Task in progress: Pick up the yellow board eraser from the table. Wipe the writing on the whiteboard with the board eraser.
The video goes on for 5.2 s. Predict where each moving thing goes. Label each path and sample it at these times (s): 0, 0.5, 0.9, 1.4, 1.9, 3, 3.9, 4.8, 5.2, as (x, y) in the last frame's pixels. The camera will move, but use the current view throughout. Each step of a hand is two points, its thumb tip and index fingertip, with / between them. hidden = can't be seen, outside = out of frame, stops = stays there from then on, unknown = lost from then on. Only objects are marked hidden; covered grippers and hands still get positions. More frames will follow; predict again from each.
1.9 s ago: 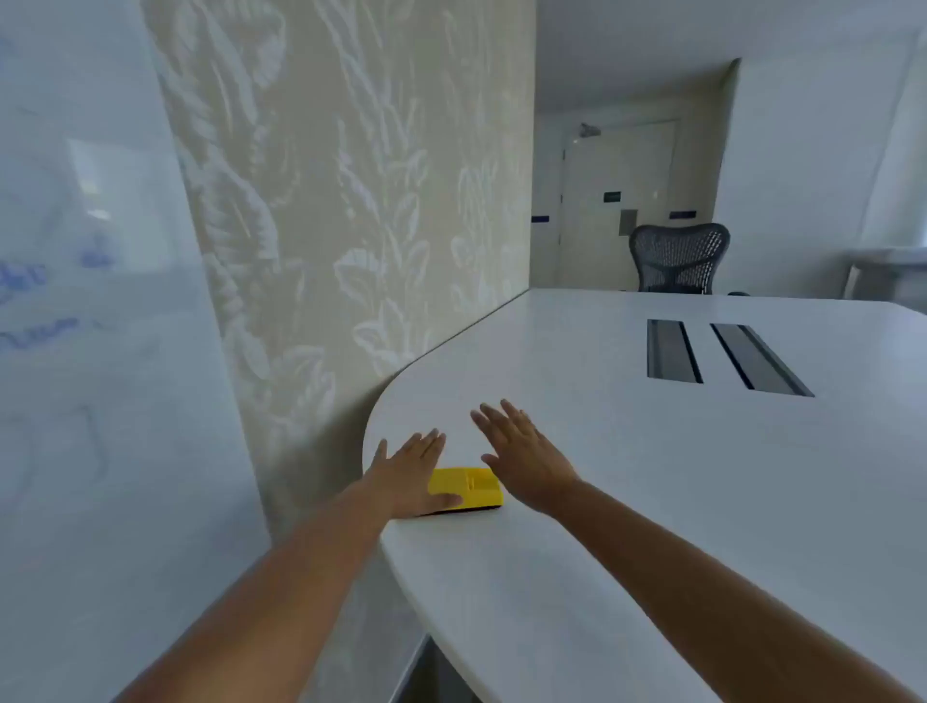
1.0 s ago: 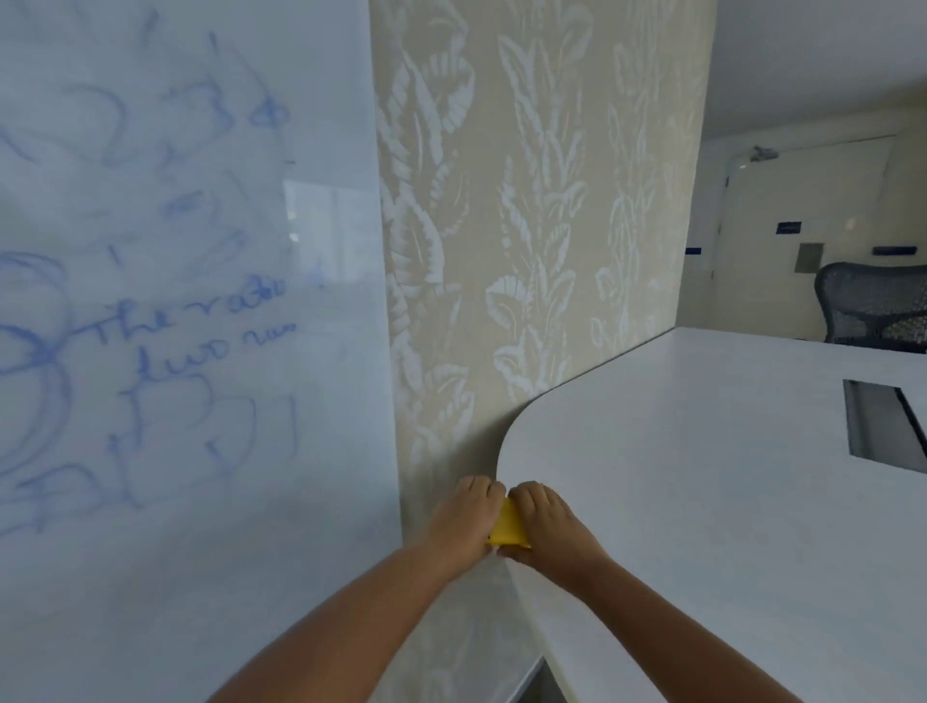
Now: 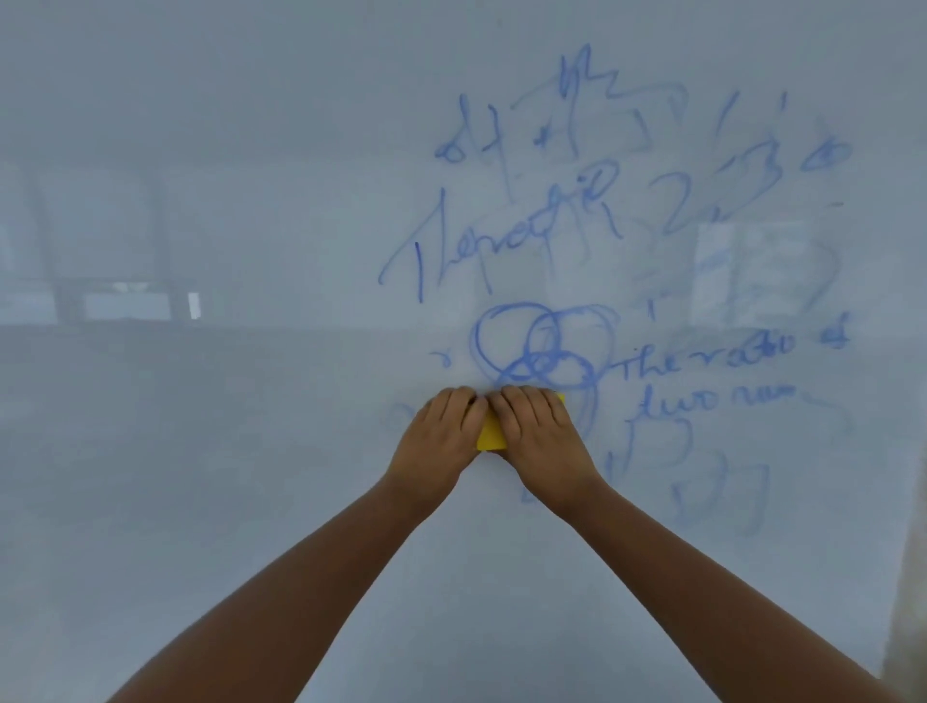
yellow board eraser: (500, 422) (450, 397) (447, 323) (449, 302) (478, 233) (427, 215) (581, 227) (593, 183) (525, 199)
left hand: (464, 447)/(471, 416) (381, 284)/(353, 235) (358, 275)/(355, 230) (347, 273)/(353, 230) (346, 274)/(350, 231) (328, 281)/(321, 227) (401, 239)/(390, 195) (396, 242)/(390, 197) (395, 245)/(390, 199)
right hand: (493, 434)/(499, 393) (442, 411)/(430, 370) (432, 320)/(451, 284) (431, 301)/(456, 262) (461, 225)/(499, 186) (409, 217)/(436, 175) (556, 228)/(596, 183) (571, 185)/(610, 130) (510, 216)/(522, 154)

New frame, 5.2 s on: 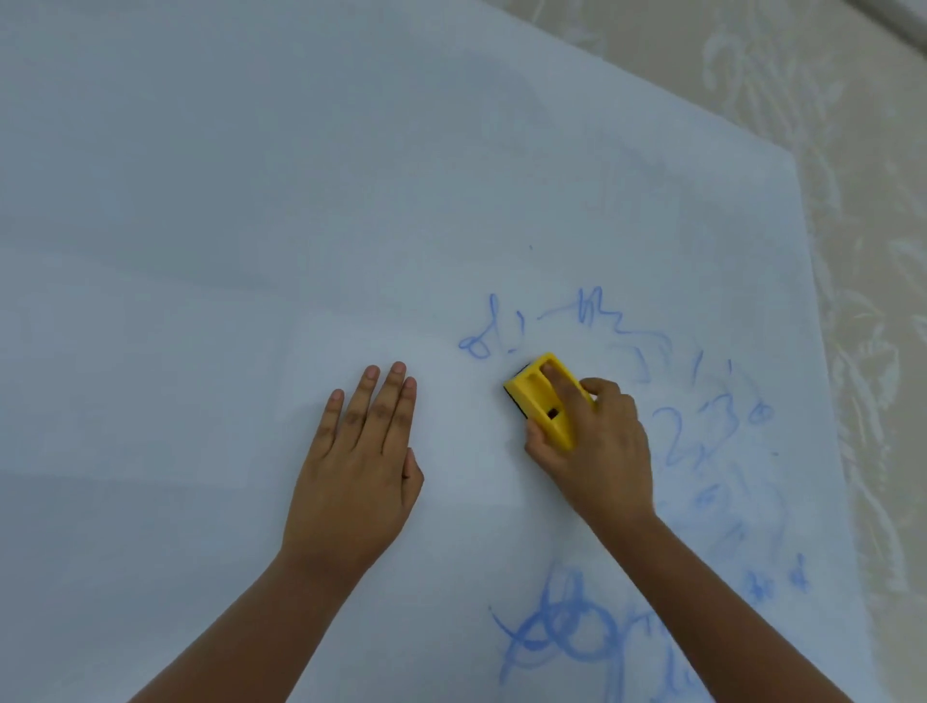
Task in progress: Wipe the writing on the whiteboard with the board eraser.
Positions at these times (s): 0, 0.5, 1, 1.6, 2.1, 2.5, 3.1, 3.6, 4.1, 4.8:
yellow board eraser: (565, 413) (501, 385) (508, 331) (625, 309) (636, 316) (663, 333) (633, 371) (597, 556) (507, 692) (635, 698)
right hand: (529, 422)/(551, 364) (468, 402)/(488, 341) (477, 339)/(499, 285) (595, 310)/(631, 273) (611, 309)/(648, 277) (638, 324)/(674, 297) (607, 374)/(637, 334) (570, 562)/(586, 504) outside/(489, 634) (587, 697)/(636, 634)

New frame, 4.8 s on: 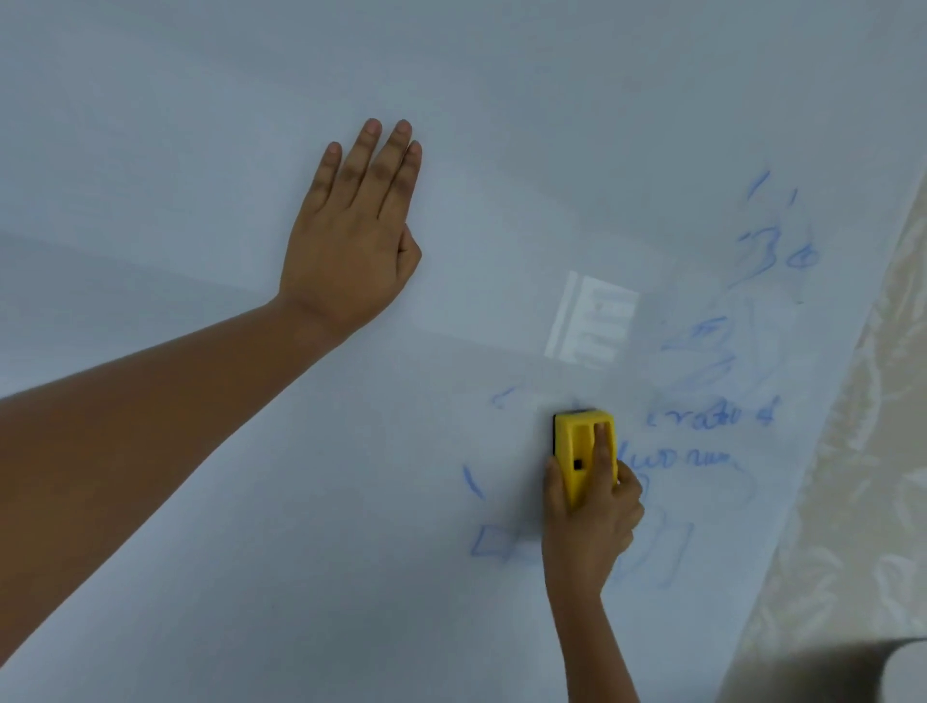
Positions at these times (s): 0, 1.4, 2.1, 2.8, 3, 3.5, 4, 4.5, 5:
yellow board eraser: (585, 467) (504, 595) (485, 580) (547, 606) (607, 520) (642, 490) (657, 447) (666, 476) (594, 509)
left hand: (393, 211)/(402, 136) (393, 218)/(403, 143) (391, 223)/(400, 142) (384, 228)/(398, 153) (380, 232)/(396, 158) (515, 313)/(534, 233) (533, 365)/(549, 306) stops
right hand: (545, 461)/(601, 424) (463, 596)/(542, 548) (444, 573)/(519, 536) (535, 599)/(540, 567) (579, 537)/(620, 489) (601, 492)/(648, 463) (623, 442)/(667, 413) (633, 467)/(674, 443) (559, 517)/(592, 477)

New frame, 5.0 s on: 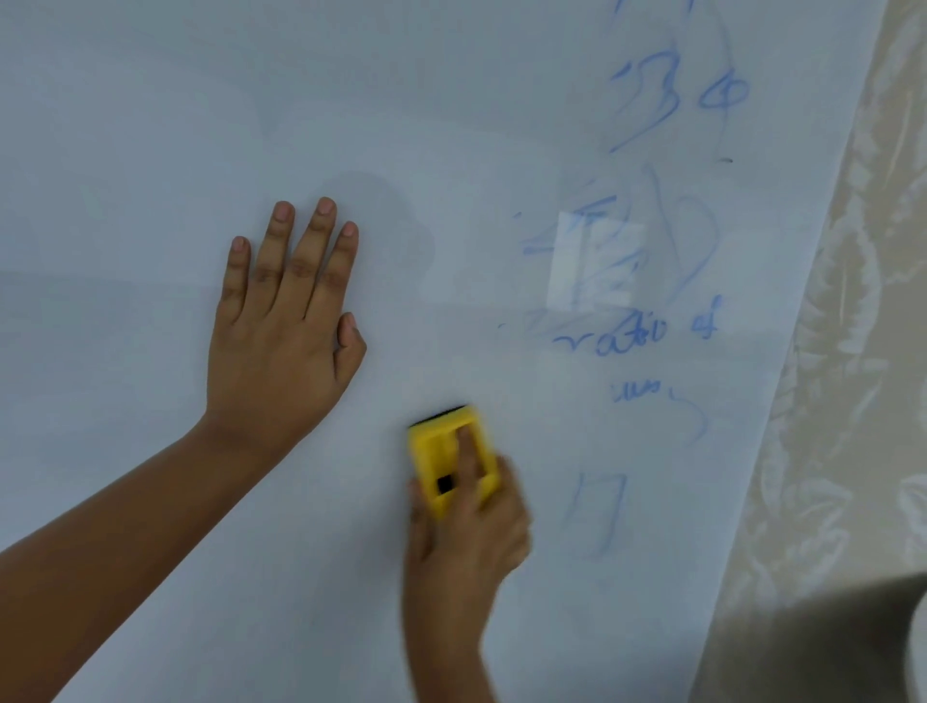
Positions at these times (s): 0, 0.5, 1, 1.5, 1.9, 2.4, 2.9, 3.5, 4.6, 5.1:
yellow board eraser: (461, 474) (603, 449) (657, 452) (697, 394) (735, 403) (728, 340) (732, 310) (592, 321) (597, 325) (685, 307)
left hand: (336, 299)/(335, 214) (333, 300)/(332, 218) (333, 303)/(329, 221) (332, 305)/(327, 225) (336, 309)/(324, 229) (336, 313)/(321, 233) (338, 316)/(322, 236) (336, 323)/(319, 244) (339, 334)/(322, 256) (349, 334)/(331, 251)
right hand: (413, 491)/(459, 434) (565, 433)/(629, 410) (623, 440)/(689, 420) (661, 383)/(727, 359) (707, 384)/(770, 369) (697, 322)/(767, 300) (698, 294)/(771, 266) (549, 329)/(594, 275) (558, 320)/(603, 273) (640, 300)/(699, 259)

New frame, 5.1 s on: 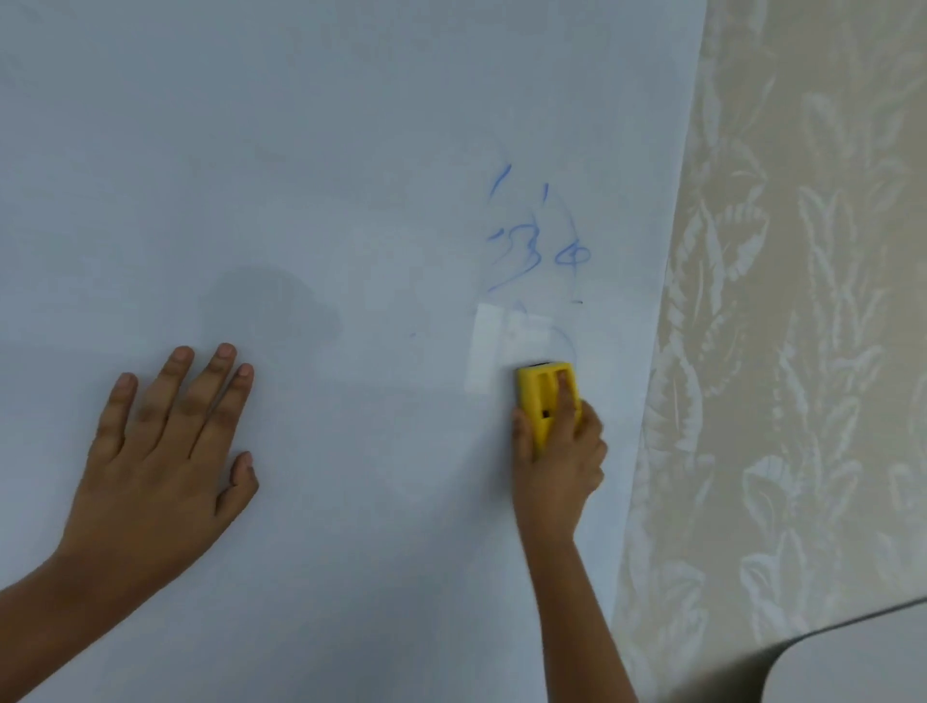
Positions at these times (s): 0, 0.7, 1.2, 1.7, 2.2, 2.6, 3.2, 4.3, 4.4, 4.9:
yellow board eraser: (552, 415) (549, 317) (523, 262) (516, 262) (489, 275) (575, 241) (527, 248) (488, 276) (538, 258) (358, 156)
left hand: (243, 437)/(235, 358) (279, 354)/(285, 287) (278, 356)/(288, 285) (279, 358)/(287, 289) (280, 362)/(289, 293) (274, 376)/(285, 307) (272, 374)/(281, 306) (265, 386)/(277, 322) (265, 384)/(276, 322) (265, 393)/(274, 321)
right hand: (517, 408)/(561, 376) (514, 308)/(566, 275) (491, 260)/(541, 223) (480, 258)/(530, 219) (452, 282)/(498, 235) (549, 223)/(603, 205) (495, 240)/(544, 203) (456, 294)/(494, 238) (506, 258)/(558, 217) (324, 163)/(371, 99)

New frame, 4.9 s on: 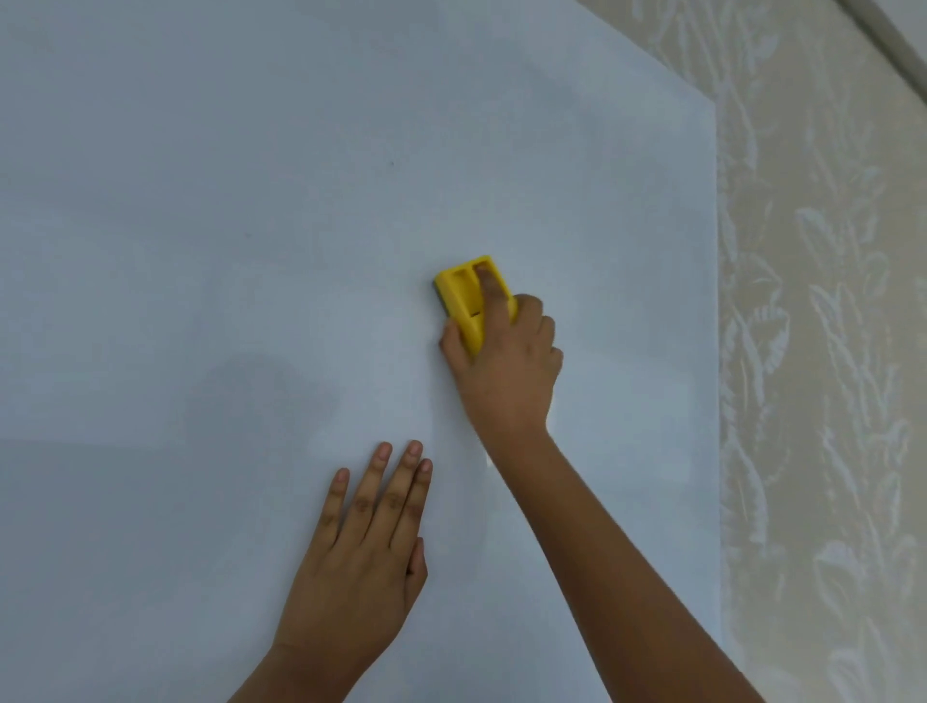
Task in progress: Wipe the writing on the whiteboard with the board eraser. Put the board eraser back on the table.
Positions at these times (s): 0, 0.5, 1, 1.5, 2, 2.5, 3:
yellow board eraser: (484, 315) (592, 362) (464, 562) (634, 658) outside outside outside
left hand: (409, 531)/(409, 460) (434, 538)/(411, 454) (441, 573)/(445, 487) (586, 634)/(605, 583) outside outside outside
right hand: (453, 320)/(491, 268) (557, 364)/(603, 328) (435, 598)/(450, 523) (629, 696)/(619, 613) outside outside outside

